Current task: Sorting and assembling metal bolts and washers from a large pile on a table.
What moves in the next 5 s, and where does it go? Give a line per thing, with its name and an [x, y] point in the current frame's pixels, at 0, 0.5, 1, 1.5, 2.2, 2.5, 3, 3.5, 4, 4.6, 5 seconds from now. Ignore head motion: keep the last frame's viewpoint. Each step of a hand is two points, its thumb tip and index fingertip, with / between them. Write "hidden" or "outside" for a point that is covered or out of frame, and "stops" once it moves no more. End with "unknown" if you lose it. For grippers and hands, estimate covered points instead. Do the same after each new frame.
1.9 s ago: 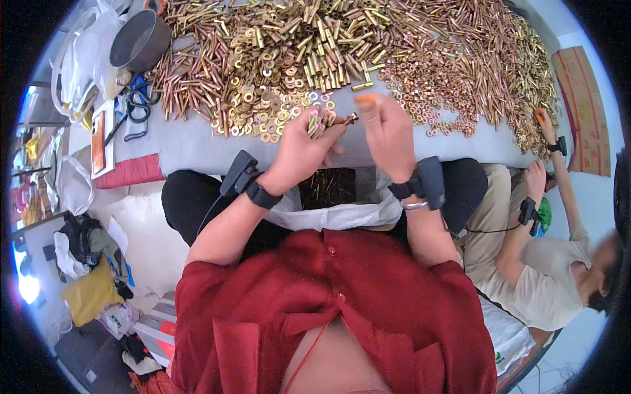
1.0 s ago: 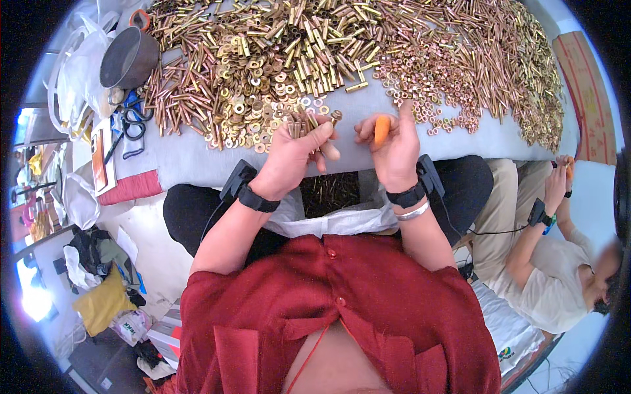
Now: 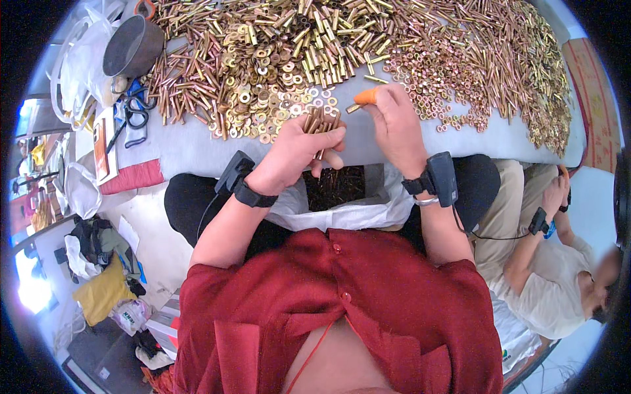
bunch of brass bolts: [319, 125] [316, 128] [302, 118] [310, 122] [309, 118] [313, 122] [323, 130] [326, 132] [316, 125] [323, 129] [313, 136]
brass sleeve: [354, 107] [345, 126] [329, 108] [332, 109] [335, 112] [340, 119] [348, 126] [357, 133] [347, 120] [358, 137] hidden
left hand: [340, 131]/[341, 129] [343, 136]/[340, 137] [324, 111]/[325, 113] [331, 120]/[336, 121] [332, 118]/[328, 116] [338, 126]/[332, 121] [342, 130]/[338, 125] [354, 140]/[351, 133] [340, 127]/[341, 124] [348, 134]/[348, 133] [328, 123]/[338, 128]
right hand: [370, 107]/[368, 98] [355, 134]/[351, 124] [342, 97]/[347, 91] [350, 132]/[345, 117] [389, 92]/[394, 87] [353, 117]/[356, 112] [355, 121]/[363, 116] [377, 112]/[362, 120] [407, 104]/[365, 115] [402, 102]/[376, 118] [374, 100]/[371, 83]

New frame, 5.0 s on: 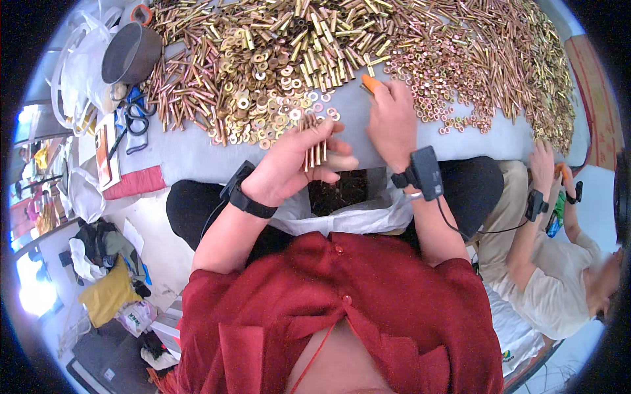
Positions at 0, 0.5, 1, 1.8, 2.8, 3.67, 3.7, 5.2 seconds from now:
bunch of brass bolts: [314, 140] [315, 130] [315, 132] [303, 120] [309, 119] [315, 126] stops
brass sleeve: [368, 91] [354, 111] [345, 115] [330, 120] [337, 116] [342, 123] [344, 124] hidden
brass sleeve: [369, 64] [369, 64] [369, 64] [369, 64] [369, 64] [369, 64] [369, 64] [357, 97]
left hand: [329, 127]/[339, 132] [332, 124]/[343, 121] [342, 137]/[343, 137] [328, 121]/[329, 122] [334, 123]/[331, 122] [341, 128]/[338, 123] [342, 128]/[340, 123] [336, 126]/[342, 125]
right hand: [375, 101]/[371, 85] [365, 112]/[360, 102] [361, 134]/[354, 125] [339, 113]/[339, 111] [385, 113]/[380, 103] [354, 117]/[348, 111] [354, 119]/[347, 111] [375, 105]/[366, 93]

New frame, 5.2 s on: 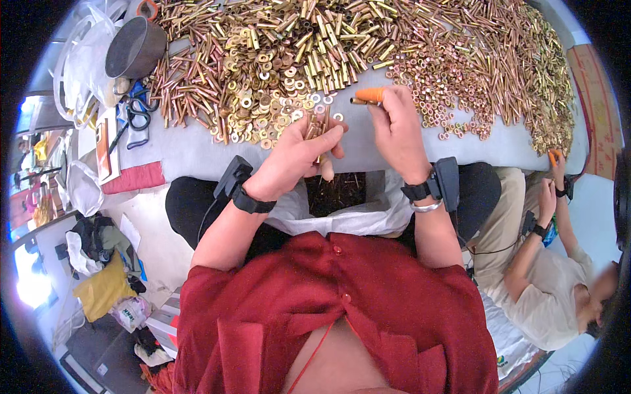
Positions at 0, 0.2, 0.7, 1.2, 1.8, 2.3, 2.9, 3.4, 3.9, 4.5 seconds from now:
bunch of brass bolts: [318, 126] [323, 135] [309, 128] [309, 126] [310, 127] [314, 129] [314, 132] [316, 133] [312, 127] [304, 126]
brass sleeve: [359, 100] [351, 117] [337, 122] [336, 118] [339, 119] [342, 127] [340, 126] [341, 125] [342, 125] [334, 116]
left hand: [336, 129]/[343, 128] [344, 140]/[345, 142] [332, 128]/[333, 129] [330, 121]/[334, 123] [333, 121]/[335, 120] [338, 131]/[335, 128] [337, 131]/[332, 125] [341, 129]/[335, 124] [337, 128]/[336, 125] [325, 118]/[330, 120]
right hand: [376, 109]/[367, 96] [370, 120]/[360, 111] [357, 115]/[359, 104] [347, 115]/[348, 111] [390, 110]/[399, 101] [356, 126]/[350, 115] [351, 121]/[349, 112] [348, 122]/[356, 121] [356, 124]/[353, 113] [410, 108]/[358, 113]

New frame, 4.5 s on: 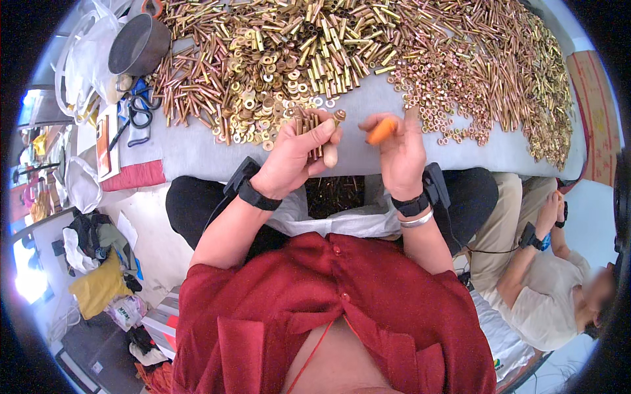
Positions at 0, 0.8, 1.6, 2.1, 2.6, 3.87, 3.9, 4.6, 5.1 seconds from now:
bunch of brass bolts: [308, 128] hidden [322, 118] [320, 123] [315, 126] [317, 123] [316, 123] [325, 126] [316, 122]
brass sleeve: [385, 69] [385, 69] [380, 71] [361, 110] [338, 127] [340, 121] [341, 121] [349, 130] [340, 121]
left hand: [329, 121]/[333, 123] [347, 171]/[357, 155] [340, 124]/[340, 119] [335, 131]/[336, 126] [332, 131]/[334, 131] [335, 129]/[333, 125] [335, 128]/[334, 125] [343, 132]/[344, 131] [335, 128]/[334, 124]
right hand: [412, 113]/[361, 117] [320, 185]/[317, 137] [387, 79]/[389, 72] [371, 120]/[364, 103] [349, 135]/[340, 119] [360, 117]/[371, 112] [361, 115]/[370, 112] [355, 131]/[357, 126] [395, 91]/[397, 84]

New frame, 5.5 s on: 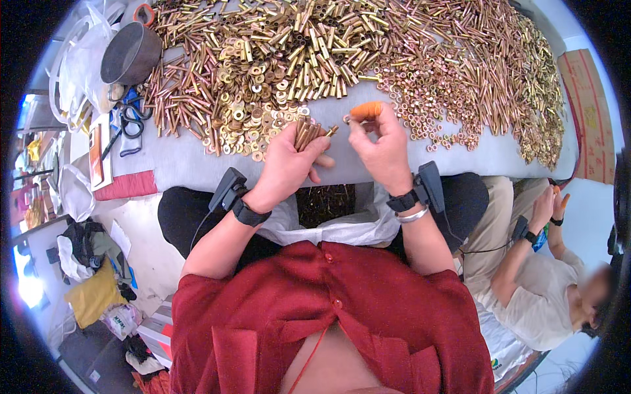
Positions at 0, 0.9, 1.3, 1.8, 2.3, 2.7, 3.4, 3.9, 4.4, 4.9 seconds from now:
small copper nut: [347, 119] [342, 129] [343, 132] [343, 132] [345, 134] hidden hidden hidden hidden hidden
right hand: [356, 126]/[356, 114] [352, 132]/[351, 111] [351, 131]/[350, 117] [350, 138]/[348, 126] [350, 141]/[348, 127] [349, 143]/[347, 126] [345, 136]/[341, 124] [337, 131]/[352, 131] [339, 124]/[337, 118] [347, 124]/[342, 113]

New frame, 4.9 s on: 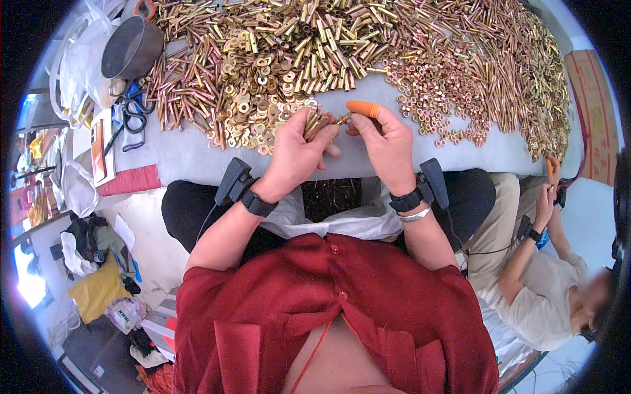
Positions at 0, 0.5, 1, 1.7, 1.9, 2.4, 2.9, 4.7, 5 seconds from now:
bunch of brass bolts: [315, 124] [317, 125] [318, 126] [319, 126] [318, 126] [313, 127] [303, 134] [319, 130] [324, 135]
brass sleeve: [340, 121] [342, 122] [342, 124] [343, 128] [344, 129] [337, 135] hidden hidden hidden
brass sleeve: [377, 70] [377, 70] [377, 70] [377, 70] [377, 70] [377, 70] hidden [374, 67] [358, 117]
left hand: [334, 128]/[331, 122] [336, 131]/[332, 124] [336, 133]/[331, 129] [336, 133]/[333, 126] [337, 135]/[333, 128] [332, 138]/[330, 132] [322, 136]/[318, 121] [337, 136]/[340, 134] [341, 145]/[344, 139]
right hand: [356, 117]/[351, 106] [353, 123]/[351, 108] [355, 127]/[351, 114] [357, 130]/[353, 119] [358, 132]/[355, 121] [351, 138]/[349, 125] [333, 138]/[345, 132] [377, 81]/[372, 67] [359, 121]/[360, 106]

